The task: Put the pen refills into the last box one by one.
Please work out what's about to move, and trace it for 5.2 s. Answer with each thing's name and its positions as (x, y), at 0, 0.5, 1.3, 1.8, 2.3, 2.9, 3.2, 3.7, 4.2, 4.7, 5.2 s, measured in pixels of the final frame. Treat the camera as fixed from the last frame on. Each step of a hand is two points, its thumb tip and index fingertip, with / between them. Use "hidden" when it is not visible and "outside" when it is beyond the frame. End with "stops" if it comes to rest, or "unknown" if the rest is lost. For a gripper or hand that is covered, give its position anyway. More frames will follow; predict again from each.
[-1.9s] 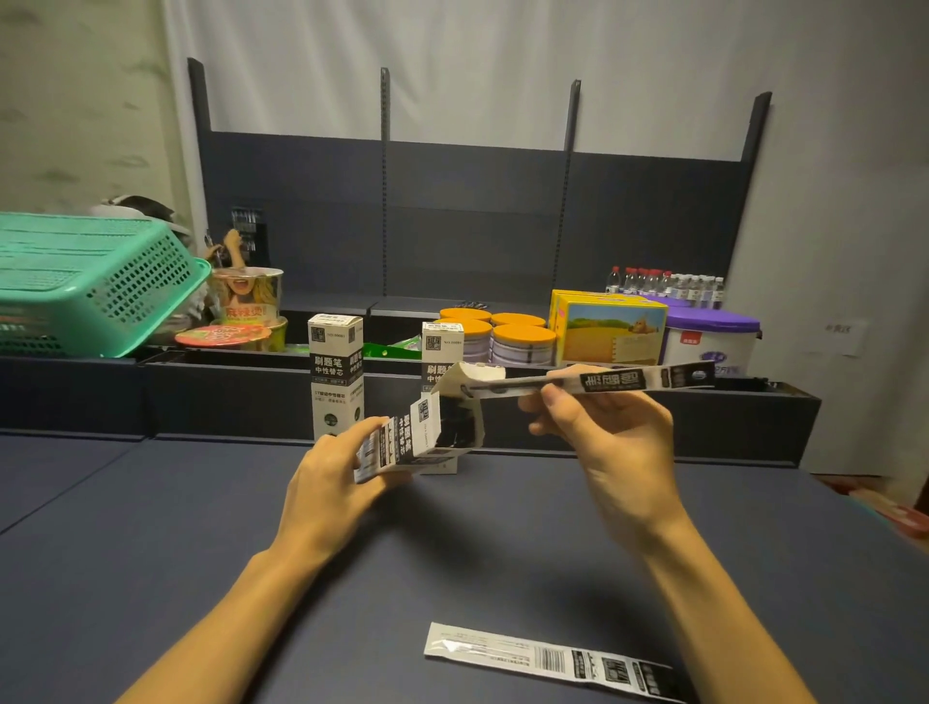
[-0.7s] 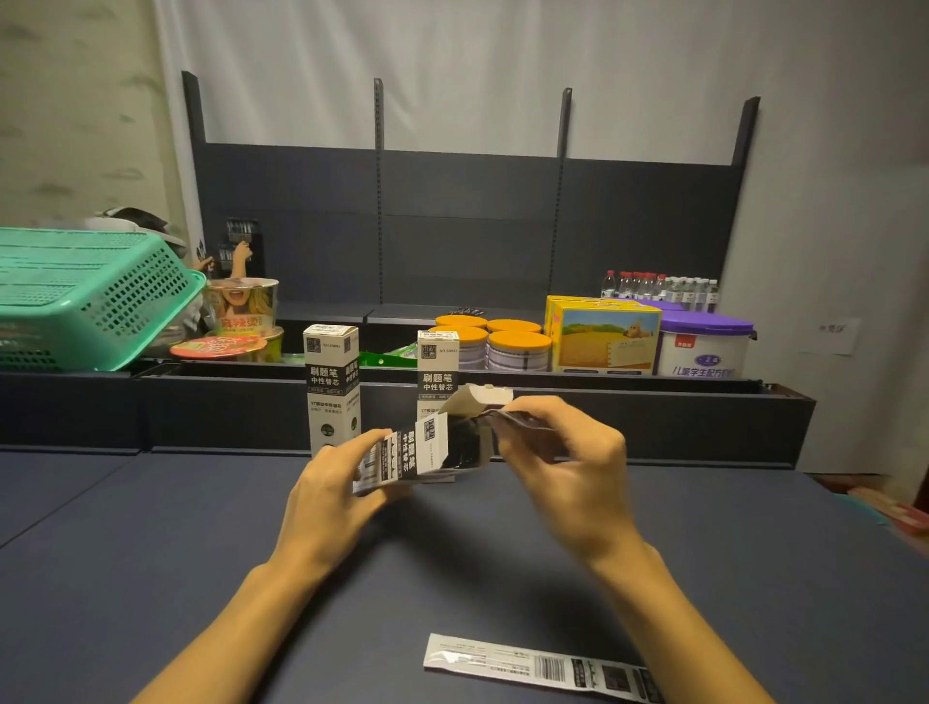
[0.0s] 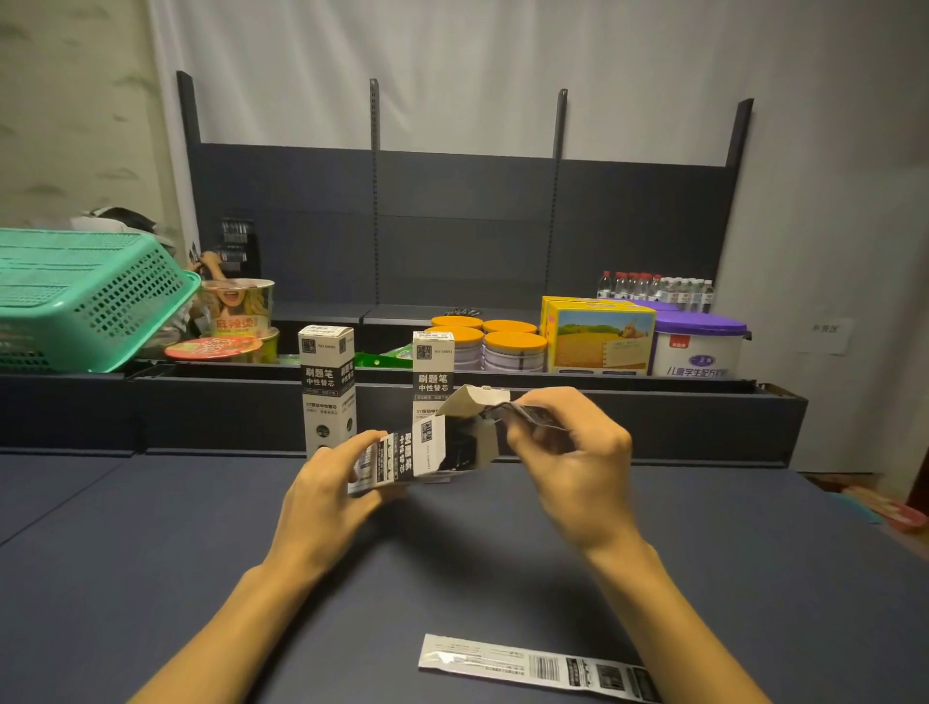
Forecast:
black and white pen refill box: (412, 451) (411, 462) (405, 455) (413, 464) (411, 459) (414, 466) (417, 472) (412, 459) (415, 464) (409, 443) (414, 446)
wrapped pen refill: (520, 415) (494, 440) (474, 439) hidden hidden hidden hidden hidden hidden hidden hidden
left hand: (398, 487)/(382, 428) (399, 490)/(385, 431) (405, 485)/(386, 424) (405, 495)/(395, 432) (404, 493)/(392, 430) (405, 496)/(396, 433) (407, 499)/(399, 437) (406, 492)/(394, 431) (411, 493)/(396, 432) (394, 483)/(381, 426) (398, 483)/(385, 427)
right hand: (506, 415)/(509, 409) (475, 442)/(477, 418) (477, 455)/(473, 431) (471, 446)/(462, 441) (473, 447)/(461, 438) (472, 459)/(446, 446) (466, 468)/(442, 459) (474, 457)/(455, 434) (474, 471)/(444, 446) (501, 441)/(492, 431) (498, 673)/(504, 622)

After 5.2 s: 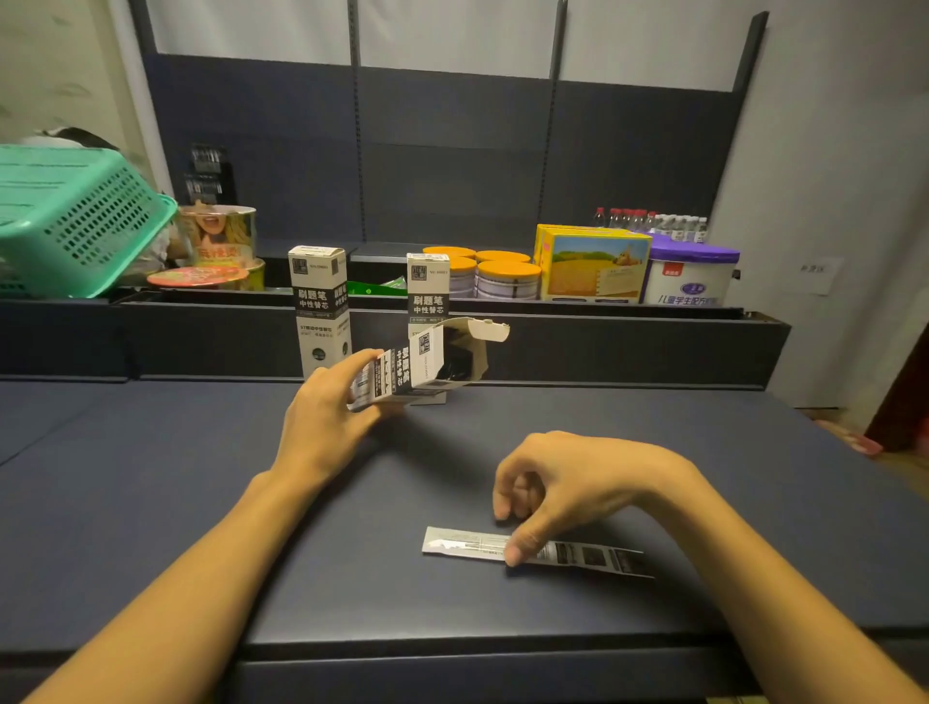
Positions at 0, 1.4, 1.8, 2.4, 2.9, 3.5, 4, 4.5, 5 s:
black and white pen refill box: (411, 366) (392, 357) (393, 362) (399, 366) (398, 369) stops
wrapped pen refill: (537, 552) (482, 380) (550, 290) (531, 301) (497, 312) (472, 319) (485, 328) (476, 345) (466, 351)
left hand: (396, 401)/(381, 348) (382, 395)/(362, 343) (386, 396)/(368, 344) (393, 398)/(380, 346) (395, 399)/(378, 345) (395, 403)/(379, 348) (390, 405)/(378, 351) (402, 410)/(391, 356) (401, 407)/(389, 353)
right hand: (494, 554)/(499, 517) (457, 391)/(447, 379) (512, 317)/(502, 297) (486, 323)/(484, 303) (471, 327)/(485, 323) (470, 333)/(475, 308) (480, 340)/(480, 316) (463, 353)/(464, 336) (463, 358)/(466, 342)

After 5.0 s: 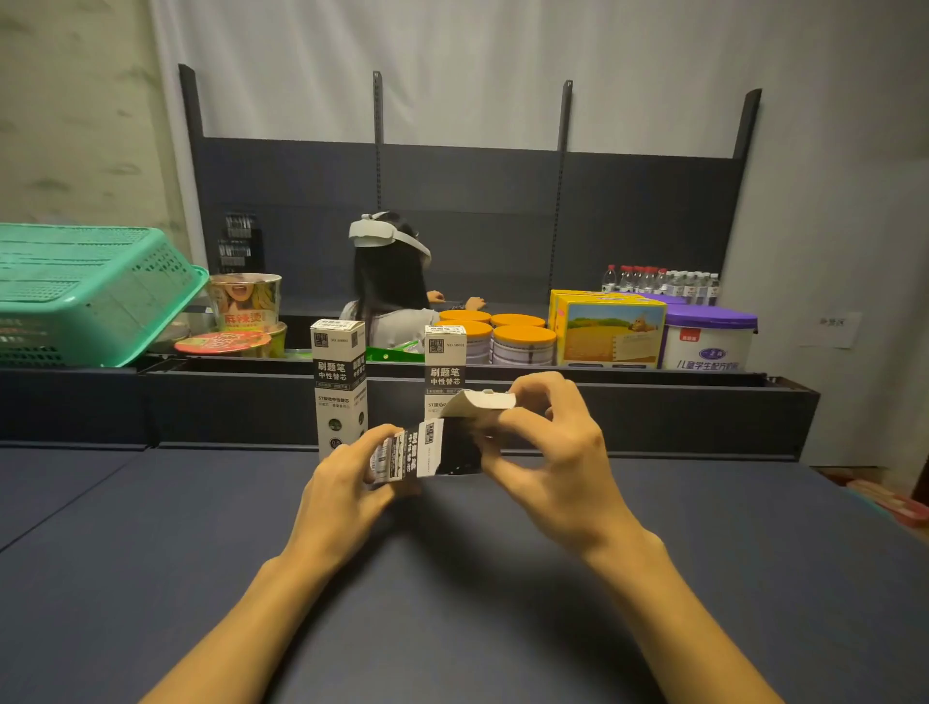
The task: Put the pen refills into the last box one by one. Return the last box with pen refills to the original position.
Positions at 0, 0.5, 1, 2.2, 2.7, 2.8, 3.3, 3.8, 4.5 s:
black and white pen refill box: (415, 451) (414, 445) (419, 450) (424, 461) (415, 442) (420, 436) (467, 468) (491, 469) (511, 467)
left hand: (416, 484)/(406, 427) (413, 480)/(400, 422) (421, 482)/(403, 426) (420, 491)/(413, 432) (417, 479)/(406, 423) (417, 481)/(405, 423) (472, 510)/(460, 448) (471, 479)/(464, 426) (506, 400)/(502, 357)
right hand: (481, 438)/(484, 421) (479, 439)/(475, 417) (481, 437)/(475, 426) (474, 465)/(448, 454) (481, 446)/(463, 417) (496, 424)/(477, 393) (493, 390)/(495, 343) (509, 382)/(493, 356) (528, 382)/(524, 347)

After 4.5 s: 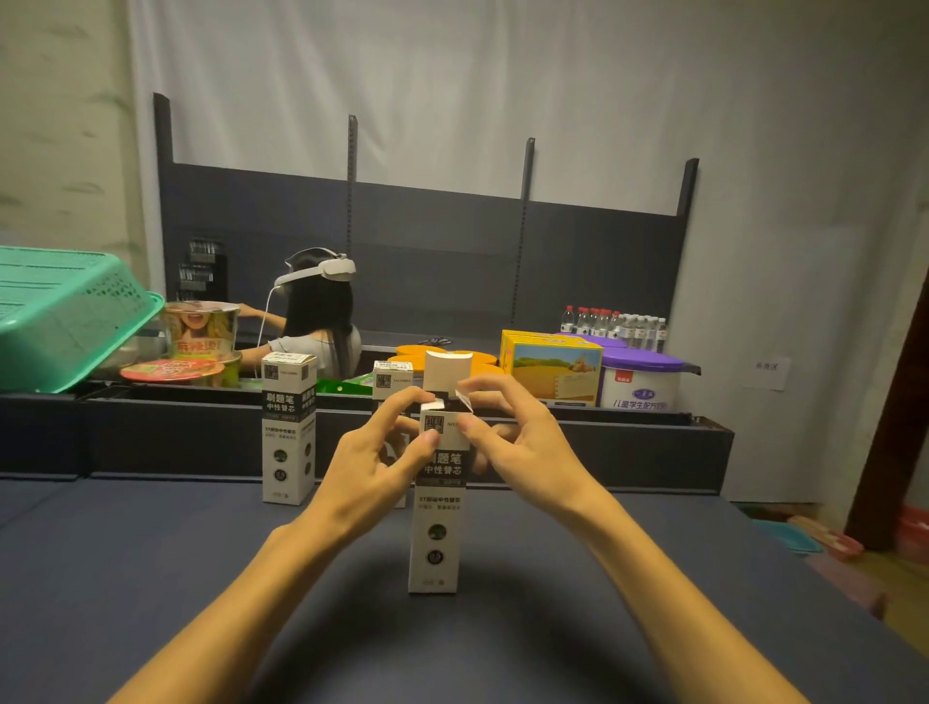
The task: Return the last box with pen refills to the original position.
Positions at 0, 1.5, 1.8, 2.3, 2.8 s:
black and white pen refill box: (440, 498) (446, 495) (447, 495) (456, 485) (490, 447)
left hand: (436, 434)/(437, 394) (446, 445)/(428, 405) (454, 480)/(436, 437) (461, 565)/(448, 518) (492, 508)/(481, 475)
right hand: (459, 418)/(458, 385) (464, 413)/(447, 404) (472, 426)/(458, 388) (533, 471)/(531, 428) (577, 472)/(569, 438)

